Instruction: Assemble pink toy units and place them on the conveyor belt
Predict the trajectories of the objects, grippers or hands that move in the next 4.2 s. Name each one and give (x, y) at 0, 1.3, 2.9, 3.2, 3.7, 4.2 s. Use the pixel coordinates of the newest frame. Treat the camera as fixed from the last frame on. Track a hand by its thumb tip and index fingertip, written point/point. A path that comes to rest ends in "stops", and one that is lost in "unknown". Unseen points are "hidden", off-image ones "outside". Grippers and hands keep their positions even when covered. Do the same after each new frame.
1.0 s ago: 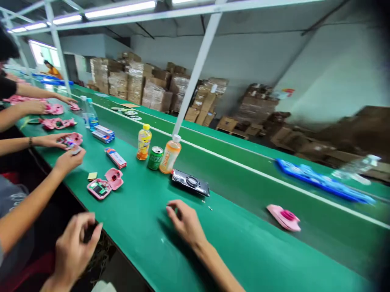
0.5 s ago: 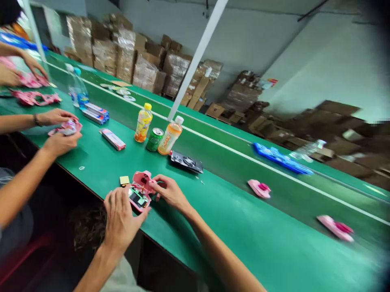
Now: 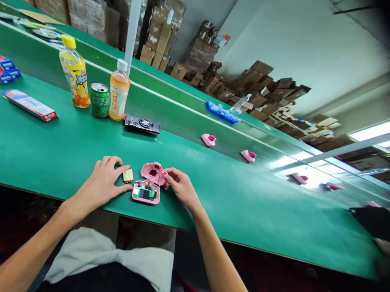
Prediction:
pink toy camera: (149, 185) (138, 191) (146, 184) (140, 181) stops
left hand: (129, 183)/(127, 169) (131, 173)/(135, 175) (135, 192)/(140, 187) (137, 192)/(138, 186) (135, 195)/(138, 181) (124, 189)/(132, 186)
right hand: (162, 173)/(161, 175) (135, 171)/(134, 175) (221, 270)/(223, 249) (137, 189)/(128, 186) (137, 191)/(132, 185) (136, 198)/(132, 190)

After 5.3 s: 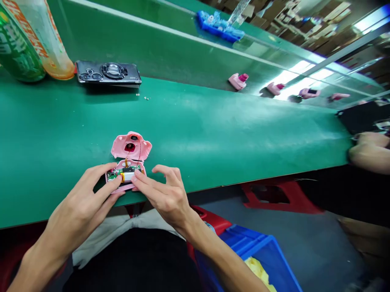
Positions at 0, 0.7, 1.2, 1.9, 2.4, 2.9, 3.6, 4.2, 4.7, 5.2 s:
pink toy camera: (129, 162) (136, 193) hidden hidden hidden (104, 182) (178, 51) (208, 63) stops
pink toy camera: hidden hidden hidden hidden outside outside outside (109, 174) (107, 200) (114, 192)
right hand: (139, 186)/(130, 182) (89, 128)/(110, 131) (123, 177)/(108, 175) (117, 152)/(122, 150) (146, 162)/(141, 152) (136, 173)/(144, 165) (174, 55)/(183, 56) (117, 150)/(115, 143) (81, 166)/(74, 165) (85, 161)/(88, 163)

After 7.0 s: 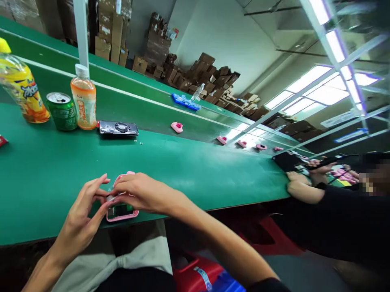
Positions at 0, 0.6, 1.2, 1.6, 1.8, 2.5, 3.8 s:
pink toy camera: (122, 203) (125, 192) (129, 188) (130, 187) (131, 187) (133, 186) (129, 197)
left hand: (109, 200)/(108, 177) (112, 201)/(118, 198) (113, 203)/(118, 199) (115, 217)/(124, 200) (114, 216)/(123, 204) (111, 219)/(119, 209) (98, 198)/(102, 165)
right hand: (110, 202)/(109, 201) (131, 207)/(125, 204) (130, 209)/(123, 207) (130, 213)/(124, 202) (130, 214)/(119, 207) (132, 208)/(122, 207) (118, 189)/(114, 185)

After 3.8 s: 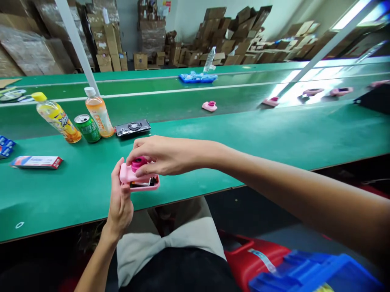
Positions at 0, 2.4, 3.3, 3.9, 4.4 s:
pink toy camera: (139, 174) (182, 105) stops
pink toy camera: hidden outside (62, 188) (79, 192) (117, 164)
left hand: (122, 183)/(122, 161) (109, 183)/(108, 182) (40, 196)/(39, 187) (100, 181)/(103, 190) (140, 185)/(144, 186)
right hand: (135, 174)/(132, 172) (176, 115)/(186, 110) (139, 175)/(139, 174) (113, 170)/(123, 177) (147, 181)/(139, 176)

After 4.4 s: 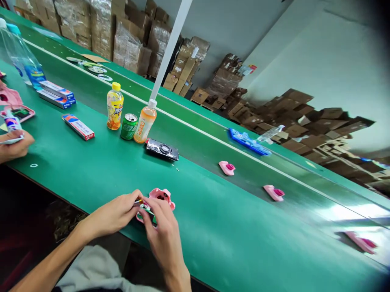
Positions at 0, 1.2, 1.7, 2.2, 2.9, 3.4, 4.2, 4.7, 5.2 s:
pink toy camera: (155, 207) (143, 193) (163, 207) (174, 217) (167, 193) (169, 192) (174, 197) (187, 213) (192, 243)
yellow adhesive backing paper: (138, 202) (134, 202) outside hidden hidden hidden hidden hidden hidden
left hand: (138, 207)/(140, 210) (141, 199)/(144, 191) (137, 194)/(138, 187) (145, 211)/(150, 195) (140, 224)/(159, 208) (138, 220)/(149, 216) (142, 232)/(150, 221) (140, 232)/(152, 222) (141, 232)/(144, 223)
right hand: (147, 210)/(144, 200) (141, 202)/(136, 206) outside outside (155, 231)/(152, 227) (161, 241)/(156, 231) (160, 238)/(151, 224) (174, 200)/(176, 217) unknown

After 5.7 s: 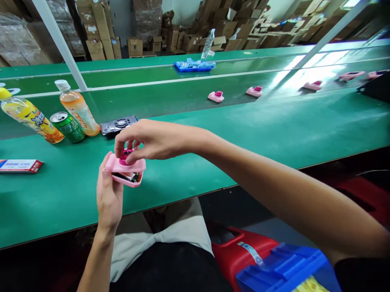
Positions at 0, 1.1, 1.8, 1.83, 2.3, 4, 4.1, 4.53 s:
pink toy camera: (126, 168) (134, 141) (135, 138) (135, 138) (136, 146) (166, 99) stops
pink toy camera: hidden hidden hidden hidden hidden (86, 176) (116, 173) (140, 178)
left hand: (120, 176)/(116, 150) (119, 141)/(122, 133) (121, 131)/(129, 132) (121, 131)/(129, 132) (122, 141)/(126, 139) (99, 178)/(80, 171) (123, 176)/(105, 168) (114, 189)/(109, 176)
right hand: (127, 158)/(120, 161) (133, 145)/(136, 146) (142, 139)/(140, 139) (142, 139)/(140, 139) (143, 150)/(149, 142) unknown

